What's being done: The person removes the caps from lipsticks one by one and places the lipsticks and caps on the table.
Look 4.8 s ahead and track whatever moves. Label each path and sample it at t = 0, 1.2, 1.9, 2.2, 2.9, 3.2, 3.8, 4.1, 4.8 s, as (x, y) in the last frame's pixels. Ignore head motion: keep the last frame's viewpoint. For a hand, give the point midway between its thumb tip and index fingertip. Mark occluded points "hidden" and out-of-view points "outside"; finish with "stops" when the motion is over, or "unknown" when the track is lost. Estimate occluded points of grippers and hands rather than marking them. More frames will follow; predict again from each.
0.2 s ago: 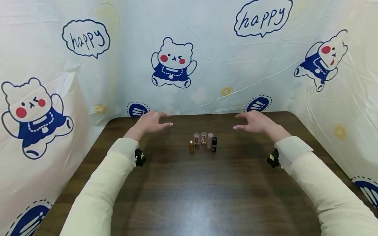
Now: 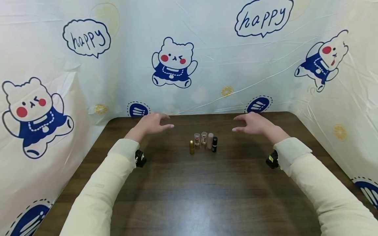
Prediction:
gold lipstick cap: (192, 145) (192, 145) (192, 145) (192, 145) (192, 145) (192, 145) (193, 147) (195, 148) (199, 152)
left hand: (166, 123) (175, 139) (182, 146) (185, 148) (185, 152) (186, 151) (187, 152) (188, 154) (190, 156)
right hand: (228, 125) (219, 139) (209, 149) (204, 154) (200, 157) (200, 157) (199, 157) (198, 153) (195, 153)

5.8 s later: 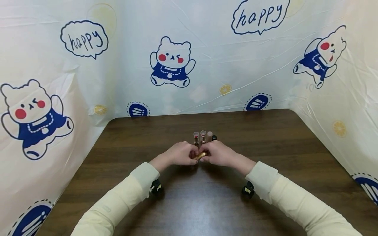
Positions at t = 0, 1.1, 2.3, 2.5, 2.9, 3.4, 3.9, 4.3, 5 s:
gold lipstick tube: (197, 159) (198, 159) (197, 157) (197, 157) (196, 156) (193, 155) (188, 153) (184, 150) (178, 144)
gold lipstick cap: (202, 155) (203, 155) (206, 153) (206, 153) (209, 153) (213, 151) (217, 150) (221, 146) (229, 142)
left hand: (192, 160) (192, 161) (189, 161) (189, 161) (189, 160) (186, 159) (181, 157) (177, 153) (171, 149)
right hand: (195, 159) (196, 159) (200, 156) (201, 156) (202, 156) (207, 154) (212, 153) (216, 150) (224, 145)

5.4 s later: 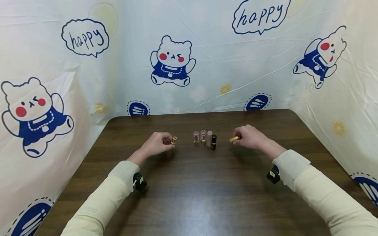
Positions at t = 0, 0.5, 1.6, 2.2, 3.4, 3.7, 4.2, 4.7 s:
gold lipstick tube: (174, 140) (168, 137) (166, 132) (165, 131) (167, 131) stops
gold lipstick cap: (234, 139) (240, 138) (249, 137) (252, 138) hidden hidden hidden hidden
left hand: (167, 145) (162, 141) (160, 135) (159, 134) (161, 134) stops
right hand: (229, 142) (235, 140) (243, 140) (247, 141) (243, 138) (239, 136) (230, 137) (222, 141)

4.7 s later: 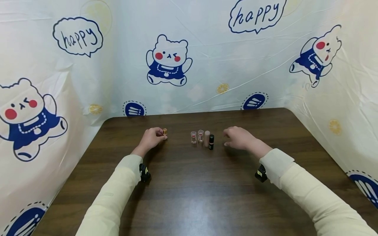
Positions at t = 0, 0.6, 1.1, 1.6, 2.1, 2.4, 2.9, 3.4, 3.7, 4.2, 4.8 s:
left hand: (160, 136) (159, 137) (158, 137) (159, 137) (159, 137) (159, 136) (157, 137) (156, 139) (157, 141) (165, 144) (176, 147)
right hand: (219, 141) (215, 143) (210, 143) (206, 142) (205, 142) (205, 142) (205, 142) (206, 141) (207, 142) (206, 142) (203, 145)

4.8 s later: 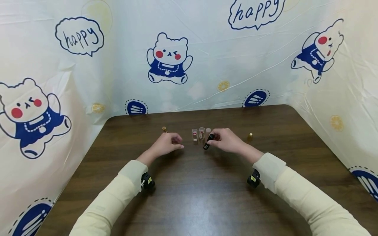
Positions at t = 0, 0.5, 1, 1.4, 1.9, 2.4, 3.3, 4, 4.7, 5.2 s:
black lipstick tube: (206, 146) (203, 149) (199, 150) (199, 150) (199, 150) (198, 151) stops
black lipstick cap: (210, 138) (207, 140) (204, 141) stops
left hand: (177, 144) (187, 148) (192, 150) (194, 152) (195, 152) (194, 154) (193, 154) stops
right hand: (204, 142) (200, 144) (197, 145) stops

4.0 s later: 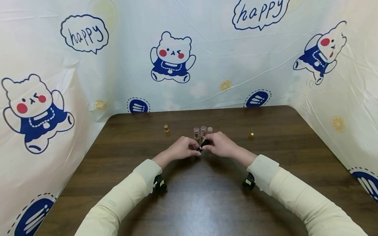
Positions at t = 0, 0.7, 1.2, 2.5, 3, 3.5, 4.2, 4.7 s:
black lipstick tube: (200, 150) (200, 151) (198, 151) (193, 146) (189, 144) (184, 143) (179, 140) (176, 139)
black lipstick cap: (205, 143) (206, 144) (206, 142) (216, 136) (222, 133) (229, 129) (237, 126) (247, 123)
left hand: (195, 153) (194, 155) (193, 154) (187, 150) (183, 148) (179, 146) (174, 143) (171, 142)
right hand: (197, 147) (197, 148) (198, 146) (207, 140) (214, 137) (221, 132) (230, 128) (240, 127)

